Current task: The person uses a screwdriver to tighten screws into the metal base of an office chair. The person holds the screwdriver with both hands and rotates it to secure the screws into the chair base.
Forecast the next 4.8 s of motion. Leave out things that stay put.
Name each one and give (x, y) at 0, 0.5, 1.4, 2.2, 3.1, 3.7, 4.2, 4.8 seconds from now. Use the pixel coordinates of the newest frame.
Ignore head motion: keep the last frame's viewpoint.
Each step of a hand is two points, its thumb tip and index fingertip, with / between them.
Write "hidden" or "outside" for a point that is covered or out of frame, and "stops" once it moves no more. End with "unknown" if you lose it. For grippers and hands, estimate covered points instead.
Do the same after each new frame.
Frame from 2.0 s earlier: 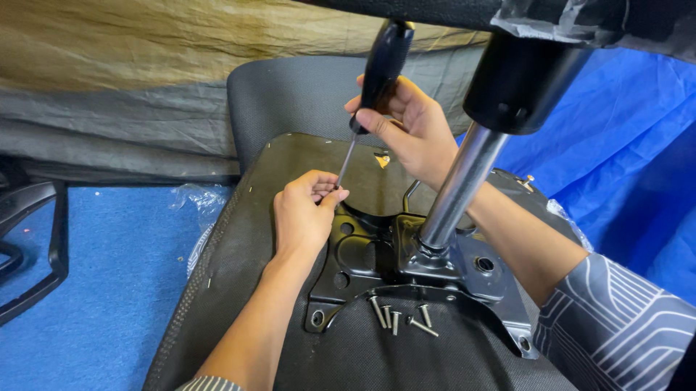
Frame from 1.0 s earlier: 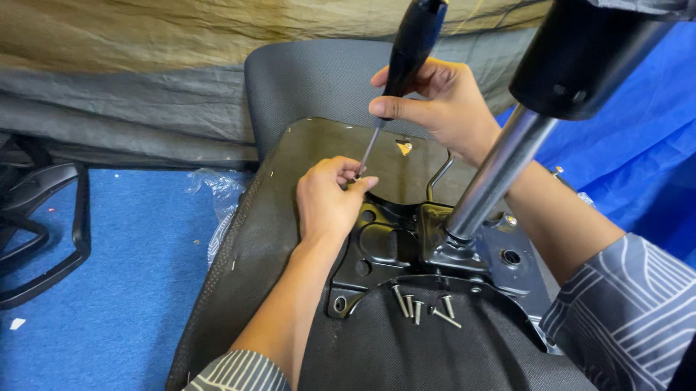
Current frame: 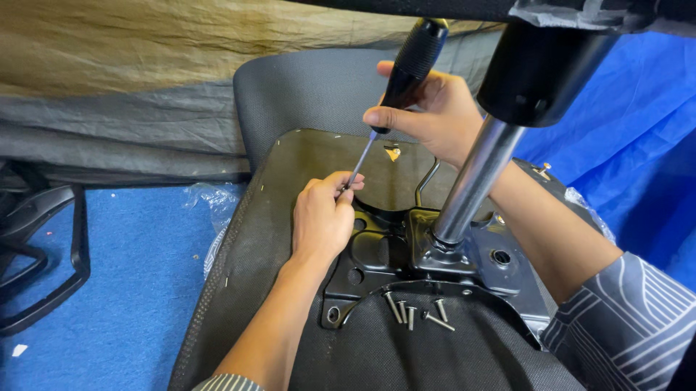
black and yellow screwdriver: (391, 103) (386, 103) (394, 101) (375, 102) (383, 103) (386, 99) (383, 101) (390, 102)
right hand: (371, 117)/(378, 70) (382, 118)/(373, 74) (374, 114)/(378, 88) (380, 123)/(374, 80) (371, 120)/(368, 78) (376, 114)/(373, 84) (380, 112)/(379, 90) (378, 124)/(386, 86)

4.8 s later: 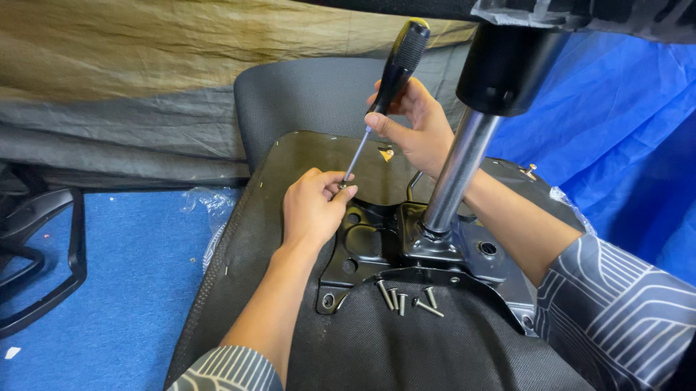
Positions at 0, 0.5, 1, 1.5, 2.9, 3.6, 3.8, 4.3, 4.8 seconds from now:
black and yellow screwdriver: (382, 102) (384, 98) (383, 101) (378, 100) (366, 93) (369, 102) stops
right hand: (370, 122)/(379, 87) (382, 105)/(374, 84) (379, 118)/(376, 85) (370, 120)/(364, 89) (365, 108)/(358, 87) (365, 117)/(362, 83) (369, 114)/(367, 77) (362, 119)/(359, 95) (363, 120)/(366, 88)

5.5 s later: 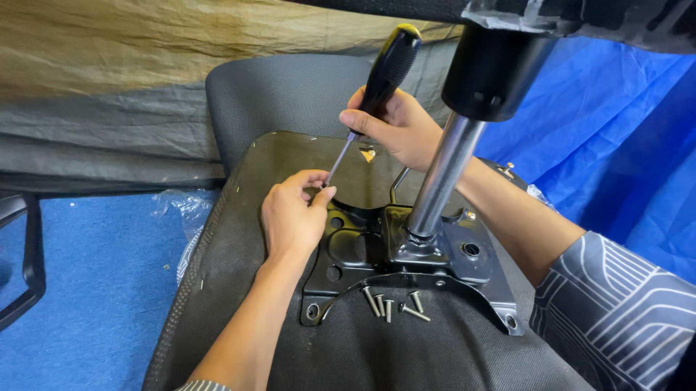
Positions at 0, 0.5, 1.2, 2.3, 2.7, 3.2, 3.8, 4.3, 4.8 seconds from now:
black and yellow screwdriver: (370, 106) (361, 103) (356, 100) (353, 99) (355, 99) (352, 103) (357, 102) (356, 99) (374, 106)
left hand: (331, 190)/(325, 175) (332, 191)/(323, 180) (333, 191)/(329, 181) (334, 189)/(324, 180) (330, 188)/(327, 176) (332, 190)/(323, 179) (323, 192)/(310, 176) (328, 192)/(325, 180) (329, 186)/(329, 174)
right hand: (344, 119)/(347, 112) (356, 113)/(352, 87) (350, 112)/(349, 94) (349, 115)/(340, 93) (344, 122)/(340, 99) (344, 117)/(334, 102) (355, 113)/(343, 94) (352, 110)/(349, 87) (354, 124)/(360, 83)

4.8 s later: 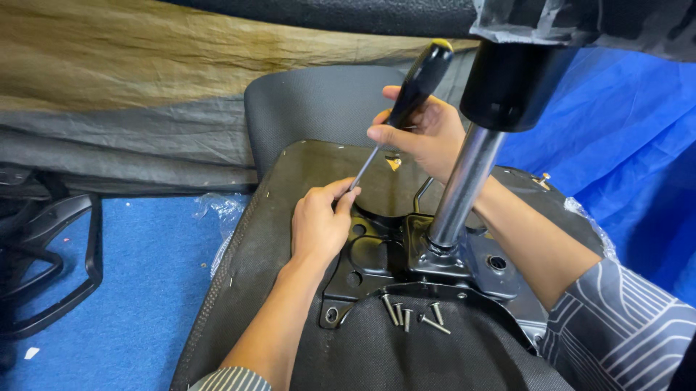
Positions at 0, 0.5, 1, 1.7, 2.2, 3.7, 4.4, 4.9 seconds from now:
black and yellow screwdriver: (398, 116) (387, 115) (397, 115) (373, 109) (371, 113) (376, 108) (392, 114) (381, 114)
right hand: (377, 134)/(385, 93) (377, 138)/(365, 107) (375, 120)/(367, 119) (372, 133)/(368, 98) (366, 130)/(364, 103) (374, 125)/(367, 95) (386, 129)/(387, 100) (377, 124)/(372, 94)

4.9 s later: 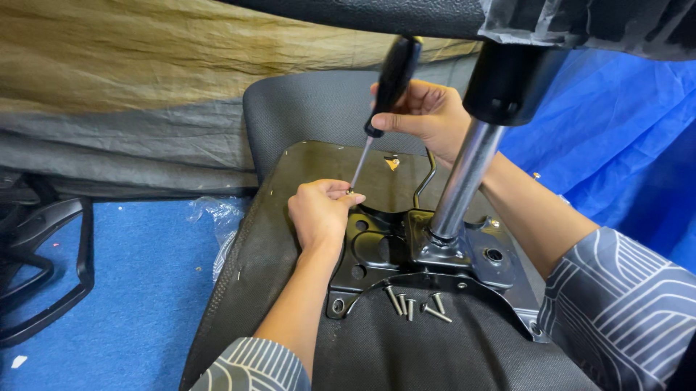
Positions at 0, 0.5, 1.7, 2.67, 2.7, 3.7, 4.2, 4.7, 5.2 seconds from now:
right hand: (379, 121)/(373, 92) (375, 125)/(373, 95) (384, 113)/(391, 78) (380, 118)/(386, 94) (379, 117)/(386, 95) (376, 129)/(380, 102) (384, 115)/(379, 112) (378, 119)/(370, 106) (372, 121)/(370, 103)

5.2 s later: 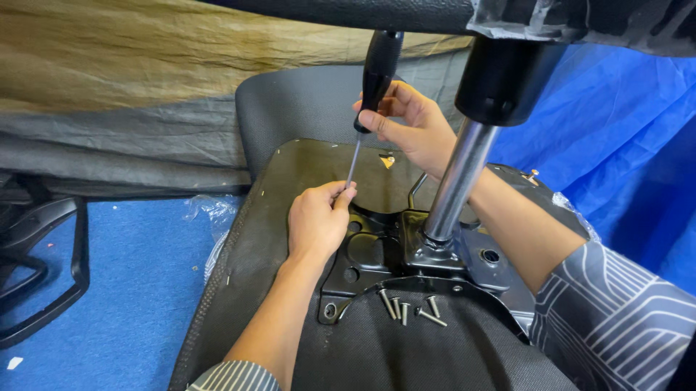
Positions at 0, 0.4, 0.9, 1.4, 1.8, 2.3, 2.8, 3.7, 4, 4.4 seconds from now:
right hand: (365, 121)/(363, 102) (358, 129)/(350, 108) (365, 132)/(363, 104) (367, 113)/(368, 100) (367, 111)/(365, 98) (368, 117)/(362, 92) (360, 110)/(351, 104) (363, 122)/(363, 90) (360, 118)/(367, 88) (359, 124)/(363, 81)

